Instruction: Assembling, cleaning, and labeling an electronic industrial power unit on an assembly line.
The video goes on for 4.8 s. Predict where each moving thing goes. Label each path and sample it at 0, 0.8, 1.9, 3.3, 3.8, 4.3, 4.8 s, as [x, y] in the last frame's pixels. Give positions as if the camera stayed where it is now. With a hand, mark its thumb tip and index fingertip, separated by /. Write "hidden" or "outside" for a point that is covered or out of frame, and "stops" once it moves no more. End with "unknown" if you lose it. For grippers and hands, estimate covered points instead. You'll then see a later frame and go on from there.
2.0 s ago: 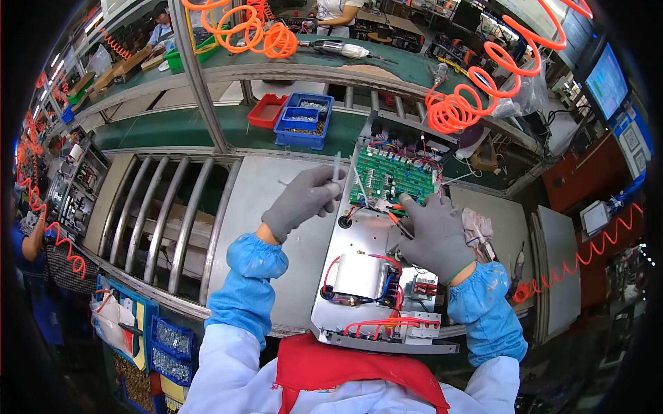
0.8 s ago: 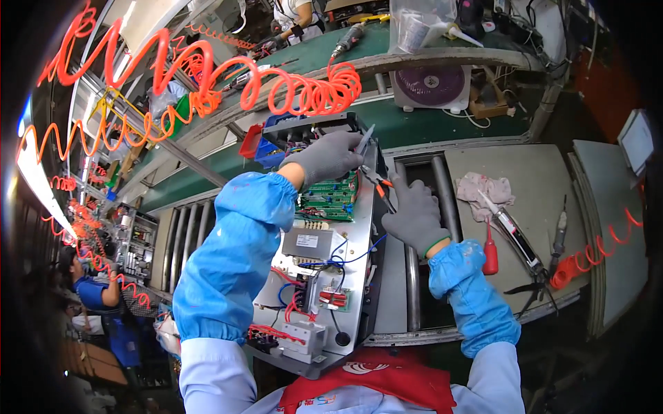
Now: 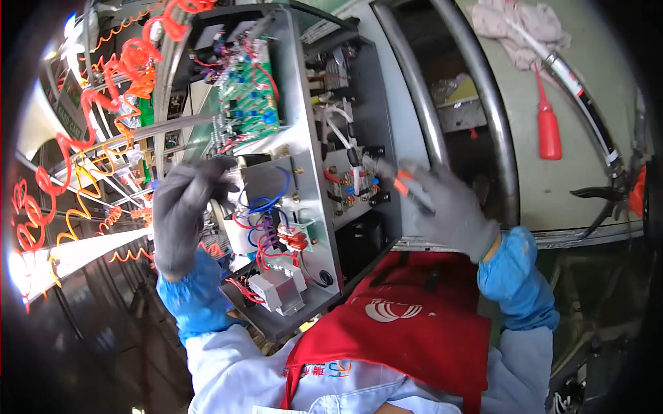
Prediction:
open metal power unit with green circuit board: [290, 176] [290, 176] [310, 143] [310, 152] stops
orange-handled cutting pliers: [402, 184] [402, 228] hidden [360, 215] [366, 210] [299, 203] [288, 171]
bunch of white cable ties: [220, 197] [153, 243] hidden [358, 202] [360, 198] [319, 213] [315, 228]
left hand: [202, 176]/[222, 168] [158, 236]/[166, 223] [328, 280]/[325, 242] [354, 205]/[363, 203] [360, 202]/[367, 205] [316, 216]/[325, 212] [311, 225]/[318, 221]
right hand: [421, 209]/[407, 166] [405, 250]/[390, 209] unknown

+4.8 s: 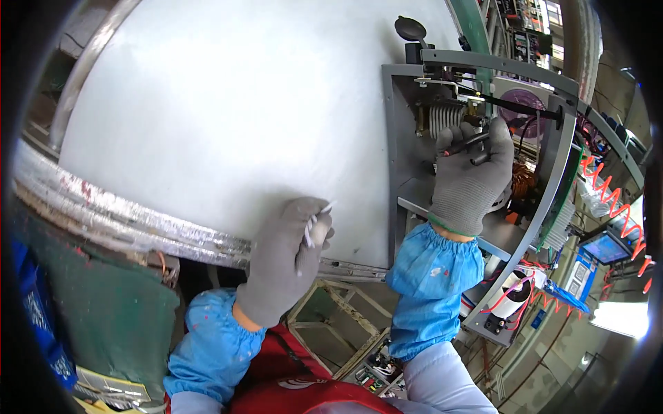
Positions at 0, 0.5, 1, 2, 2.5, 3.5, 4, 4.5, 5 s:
orange-handled cutting pliers: [463, 146] [468, 154] [466, 149] hidden hidden [361, 311] [417, 243] [418, 253] hidden
red squeeze bottle with long nozzle: [448, 230] [448, 230] [448, 230] [448, 230] [448, 230] [448, 230] [448, 230] [442, 222] [523, 275]
bunch of white cable ties: [313, 227] [310, 243] [312, 246] [508, 189] hidden hidden hidden hidden hidden
left hand: [323, 220]/[325, 211] [318, 228]/[325, 216] [323, 232]/[326, 219] [498, 157]/[506, 141] [455, 161]/[463, 144] [327, 160]/[313, 132] [515, 254]/[493, 211] [495, 240]/[478, 208] [493, 242]/[477, 212]
right hand: [502, 124]/[486, 117] [491, 122]/[483, 115] [489, 113]/[476, 118] [433, 157]/[431, 145] [384, 180]/[383, 161] [355, 322]/[355, 321] [415, 254]/[419, 253] [424, 220]/[433, 223] [514, 282]/[514, 267]

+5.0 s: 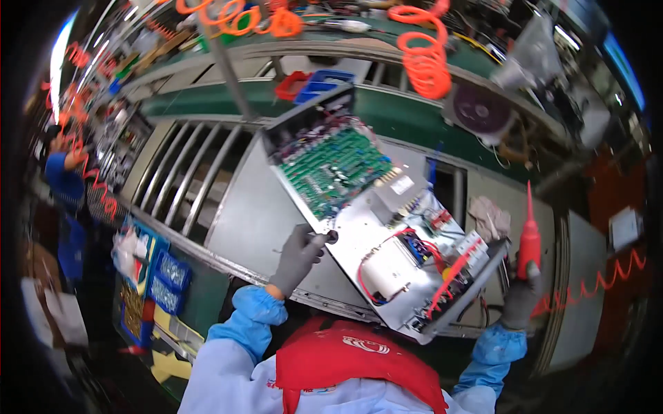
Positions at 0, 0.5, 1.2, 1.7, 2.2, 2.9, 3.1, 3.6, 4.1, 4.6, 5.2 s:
red squeeze bottle with long nozzle: [529, 244] [370, 136] [366, 137] [362, 135] [360, 135] [348, 129] [347, 127] [343, 125] [342, 125] [337, 120] [338, 128]
right hand: [532, 263]/[533, 245] [373, 146]/[381, 123] [373, 146]/[373, 127] [370, 144]/[368, 125] [369, 143]/[366, 125] [356, 135]/[353, 118] [354, 133]/[350, 117] [352, 130]/[348, 117] [350, 128]/[346, 114] [345, 122]/[343, 110] [348, 135]/[344, 119]

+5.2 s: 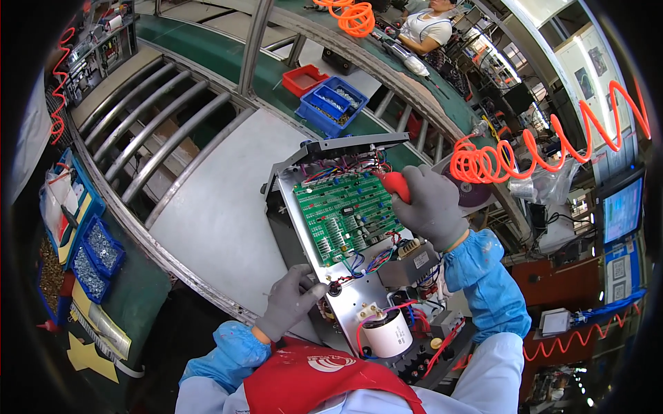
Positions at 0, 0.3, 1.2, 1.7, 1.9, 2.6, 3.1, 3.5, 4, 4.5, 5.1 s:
red squeeze bottle with long nozzle: [395, 183] [393, 183] [383, 176] [397, 178] [398, 180] [397, 185] [396, 185] [399, 187] [385, 194] stops
right hand: [399, 194]/[406, 178] [398, 193]/[406, 181] [389, 185]/[393, 173] [400, 185]/[407, 172] [399, 187]/[408, 176] [399, 192]/[408, 177] [398, 193]/[407, 180] [401, 196]/[411, 181] [385, 206]/[396, 186] [384, 204]/[393, 182] [381, 204]/[390, 188]

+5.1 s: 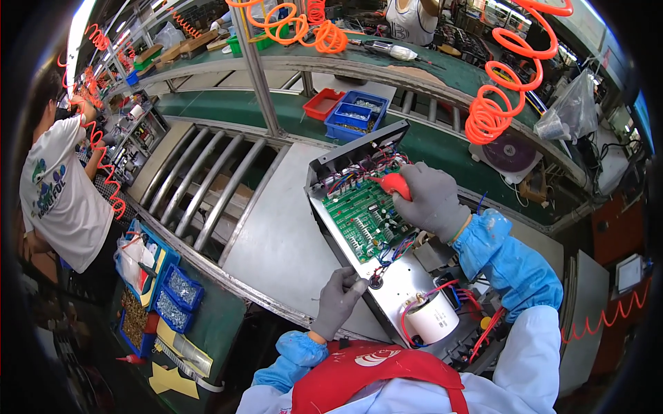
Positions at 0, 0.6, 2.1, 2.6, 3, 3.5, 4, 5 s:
red squeeze bottle with long nozzle: [395, 184] [389, 189] [377, 197] [375, 200] [377, 199] [374, 201] [369, 203] [408, 201]
right hand: [398, 194]/[401, 176] [395, 199]/[397, 178] [384, 208]/[388, 193] [382, 210]/[385, 195] [384, 208]/[388, 194] [382, 210]/[385, 195] [376, 215]/[376, 192] [414, 213]/[420, 183]

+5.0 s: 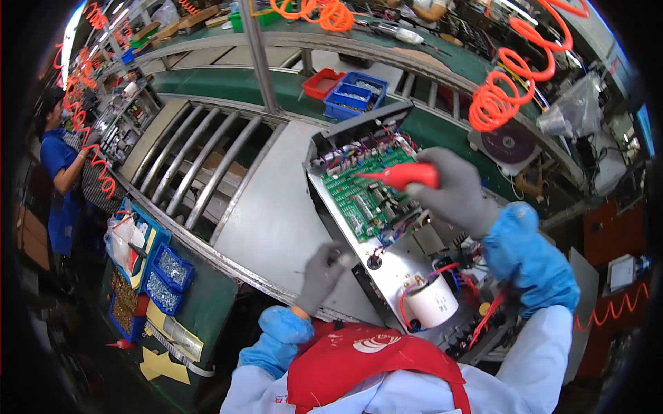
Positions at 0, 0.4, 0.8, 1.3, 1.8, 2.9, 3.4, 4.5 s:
red squeeze bottle with long nozzle: [408, 176] [486, 316] [462, 336] [499, 195] [466, 175] [462, 181] [456, 183] [462, 179]
left hand: [348, 258]/[340, 247] [310, 161]/[309, 144] [302, 161]/[303, 148] [400, 232]/[391, 208] [403, 219]/[399, 203] stops
right hand: [414, 189]/[420, 159] [480, 342]/[513, 317] [442, 357]/[487, 334] [503, 207]/[509, 180] [471, 177]/[474, 159] [468, 181]/[470, 165] [463, 186]/[465, 168] [468, 177]/[468, 163]

